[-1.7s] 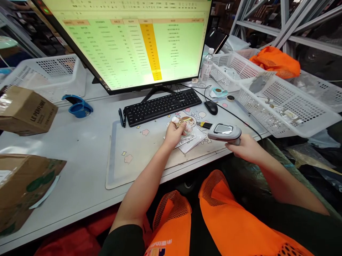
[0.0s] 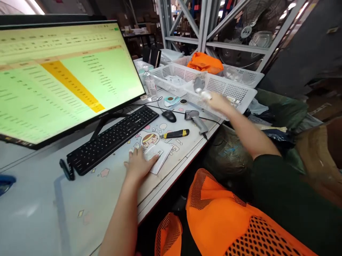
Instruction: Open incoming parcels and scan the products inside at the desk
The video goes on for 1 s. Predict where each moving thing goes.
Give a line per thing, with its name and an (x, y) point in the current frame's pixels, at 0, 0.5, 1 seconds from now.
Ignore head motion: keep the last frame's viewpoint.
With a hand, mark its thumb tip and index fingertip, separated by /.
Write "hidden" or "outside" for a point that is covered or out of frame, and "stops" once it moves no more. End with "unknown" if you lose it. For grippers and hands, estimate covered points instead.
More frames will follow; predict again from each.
left hand: (157, 153)/(143, 145) (167, 162)/(160, 145) (163, 161)/(159, 145)

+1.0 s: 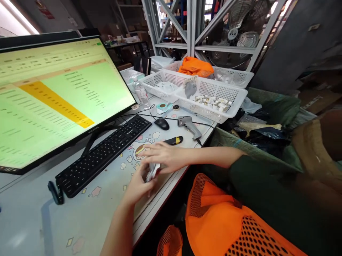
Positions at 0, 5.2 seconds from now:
left hand: (156, 175)/(152, 157) (81, 229)/(1, 225)
right hand: (157, 172)/(143, 167) (194, 127)/(198, 127)

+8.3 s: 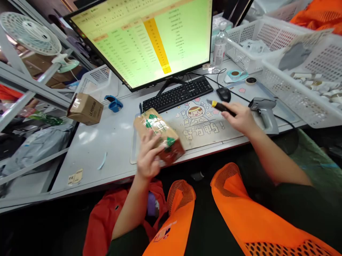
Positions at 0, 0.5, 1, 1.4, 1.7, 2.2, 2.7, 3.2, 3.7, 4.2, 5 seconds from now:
cardboard parcel with green-printed tape: (159, 135) (162, 130) (165, 126) (167, 124) (163, 127) (168, 120) (170, 119) (168, 120) (180, 123) (183, 123) (185, 123)
black and yellow utility knife: (223, 108) (212, 135) (204, 133) (197, 145) (196, 147) (196, 145) (197, 144) (215, 125) (226, 118) (185, 123) (201, 117)
right hand: (223, 113)/(221, 103) (212, 138)/(208, 130) (204, 137)/(198, 129) (198, 149)/(191, 138) (198, 152)/(193, 141) (200, 151)/(196, 140) (201, 149)/(196, 138) (214, 130)/(212, 119) (224, 124)/(221, 112) (189, 125)/(189, 117) (209, 117)/(206, 110)

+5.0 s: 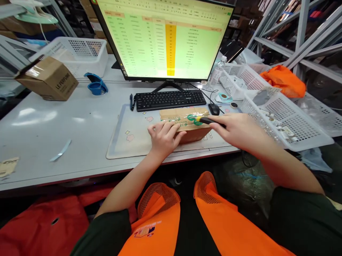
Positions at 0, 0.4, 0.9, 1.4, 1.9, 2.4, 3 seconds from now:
cardboard parcel with green-printed tape: (186, 124) (185, 125) (187, 125) (182, 135) (180, 135) (179, 137) (174, 141)
black and yellow utility knife: (207, 121) (200, 119) (224, 124) (230, 130) stops
left hand: (184, 132)/(178, 128) (185, 132)/(179, 128) (189, 125)/(183, 125) (203, 120)/(200, 113) (201, 109)/(197, 114) (196, 112)/(190, 116) (177, 107)/(174, 114)
right hand: (213, 123)/(209, 117) (199, 121)/(205, 122) (225, 126)/(227, 125) (206, 118)/(201, 121) (203, 115)/(201, 117) (206, 116)/(202, 119) (218, 125)/(211, 129)

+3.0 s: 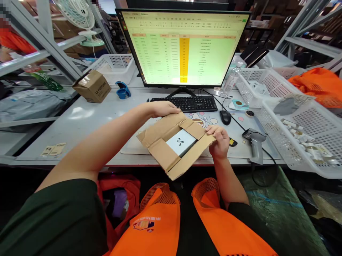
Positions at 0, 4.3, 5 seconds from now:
grey barcode scanner: (255, 143) (228, 156) (231, 154)
pale blue product box: (181, 142) (173, 123) (170, 129)
left hand: (182, 113)/(179, 119) (176, 137)/(160, 126) (172, 142)/(156, 131)
right hand: (219, 133)/(213, 137) (221, 169)/(222, 160) (221, 162)/(223, 154)

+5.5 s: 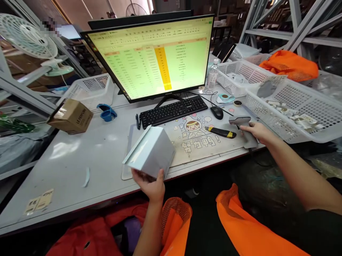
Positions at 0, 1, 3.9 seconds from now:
pale blue product box: (150, 152) (173, 162) hidden
left hand: (162, 169)/(131, 167) (170, 176)/(163, 166) (135, 247)/(119, 247)
right hand: (239, 129)/(242, 130) (201, 155)/(193, 135) (191, 169)/(189, 156)

